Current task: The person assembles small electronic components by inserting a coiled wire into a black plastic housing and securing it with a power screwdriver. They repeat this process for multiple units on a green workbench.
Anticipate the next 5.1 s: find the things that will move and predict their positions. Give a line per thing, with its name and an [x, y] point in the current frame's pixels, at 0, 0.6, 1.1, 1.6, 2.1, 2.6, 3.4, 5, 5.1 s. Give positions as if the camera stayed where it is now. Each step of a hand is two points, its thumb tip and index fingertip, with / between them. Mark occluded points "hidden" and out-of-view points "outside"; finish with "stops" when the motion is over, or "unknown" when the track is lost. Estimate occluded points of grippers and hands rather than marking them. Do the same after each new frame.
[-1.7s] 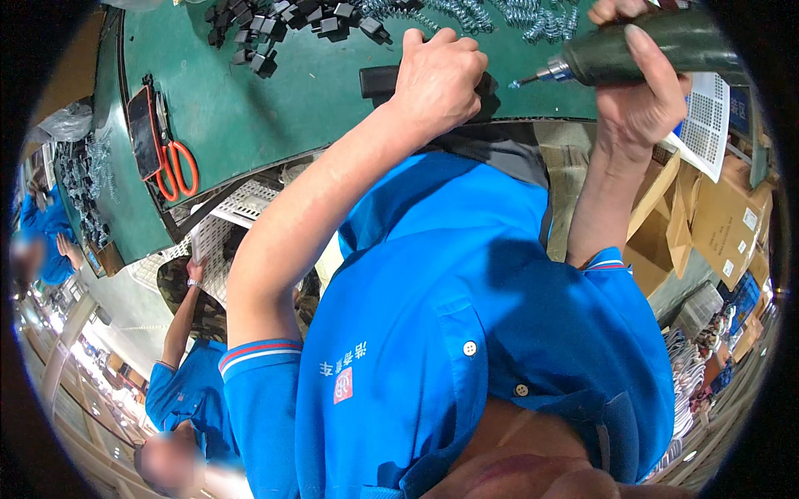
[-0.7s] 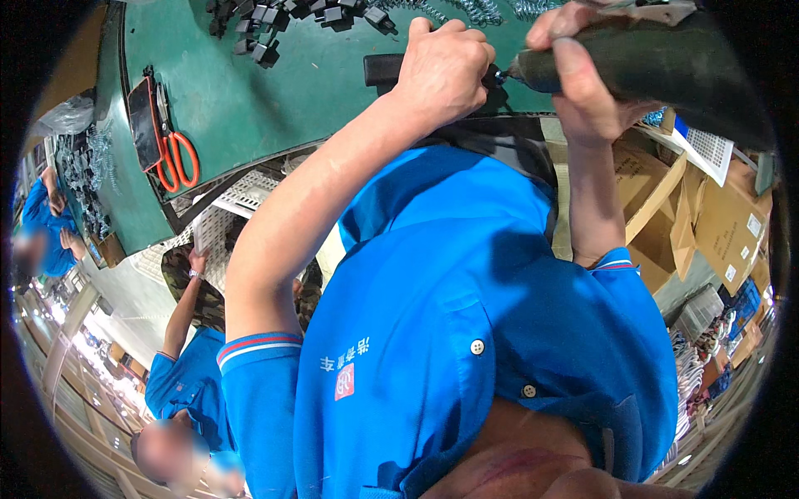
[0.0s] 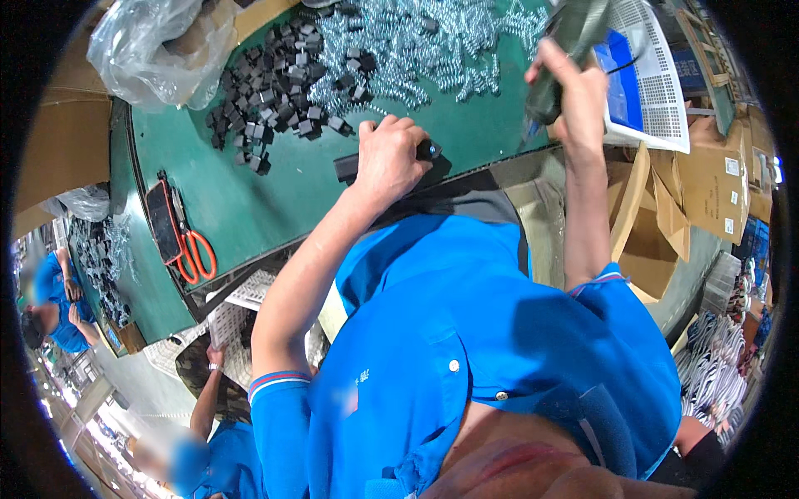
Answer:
dark green power screwdriver: [564, 50] [508, 79] stops
black oval plastic housing: [387, 162] [222, 323] hidden hidden hidden hidden hidden hidden hidden
black oval plastic housing: hidden hidden hidden hidden outside [360, 81] [432, 164] [441, 162] [443, 162]
left hand: [424, 168]/[424, 142] [233, 319]/[215, 312] [250, 174]/[213, 161] [306, 102]/[279, 87] outside/[239, 1] [314, 91]/[319, 58] [370, 153]/[371, 136] [432, 126]/[426, 115] [434, 127]/[428, 116]
right hand: [541, 56]/[541, 40] [567, 75]/[578, 65] [489, 27]/outside [567, 75]/[573, 72] [572, 102]/[574, 102] [584, 96]/[583, 94] [495, 173]/[505, 166] [449, 25]/[449, 17] [437, 18]/[436, 9]

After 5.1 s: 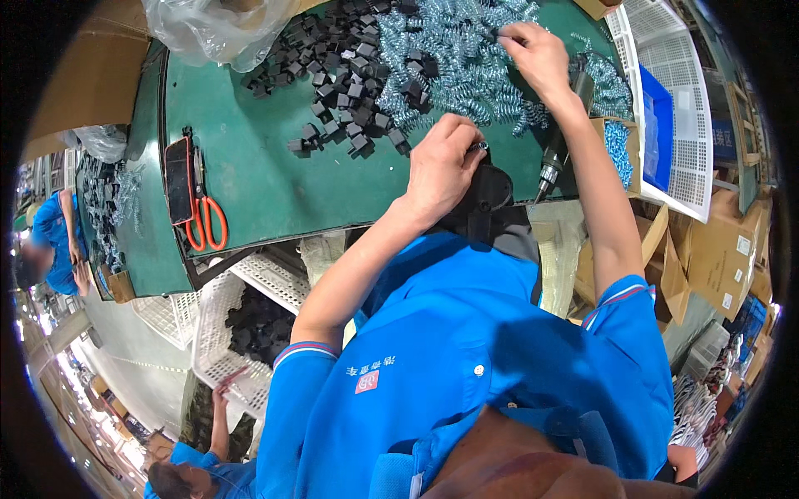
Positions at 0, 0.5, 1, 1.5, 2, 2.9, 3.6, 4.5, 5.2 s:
dark green power screwdriver: [562, 135] [562, 135] [562, 135] [562, 135] [562, 135] [562, 135] [562, 135] [563, 128] [596, 134]
black oval plastic housing: [483, 190] [483, 191] [479, 188] [477, 199] [476, 189] [470, 226] [463, 199] [424, 188] [429, 182]
small black plastic cap: hidden [489, 21] [483, 142] [481, 161] [489, 149] [469, 171] [470, 175] hidden hidden
left hand: [481, 151]/[478, 140] [474, 163]/[471, 144] [469, 135]/[480, 121] [458, 162]/[464, 146] [468, 181]/[447, 145] [446, 183]/[470, 172] [462, 191]/[459, 151] [456, 190]/[460, 165] [468, 187]/[462, 172]
right hand: [503, 39]/[503, 30] [485, 28]/[486, 14] [484, 156]/[487, 133] [487, 176]/[487, 153] [492, 158]/[493, 138] [476, 181]/[484, 161] [479, 189]/[481, 170] [554, 140]/[582, 120] [608, 111]/[601, 91]

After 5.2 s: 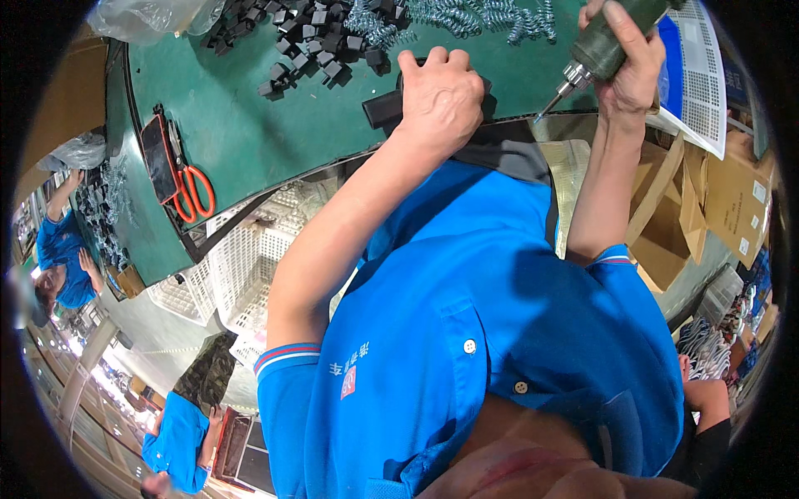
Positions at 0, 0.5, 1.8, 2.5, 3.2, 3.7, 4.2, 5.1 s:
dark green power screwdriver: [614, 35] [609, 43] [641, 12] [572, 36] stops
black oval plastic housing: [424, 102] [420, 105] [426, 105] [315, 183] hidden hidden hidden hidden
black oval plastic housing: hidden hidden hidden hidden hidden hidden [442, 101] [457, 78]
small blue screw: [536, 120] [501, 83] [476, 85] hidden hidden hidden hidden hidden
left hand: [469, 104]/[461, 88] [468, 101]/[460, 81] [469, 99]/[461, 82] [324, 178]/[302, 140] outside unknown
right hand: [625, 12]/outside [594, 16]/outside [571, 48]/outside [643, 58]/[651, 54] [632, 76]/[639, 80] [632, 87]/[635, 85] [557, 159]/[558, 156] [546, 137]/[547, 139]

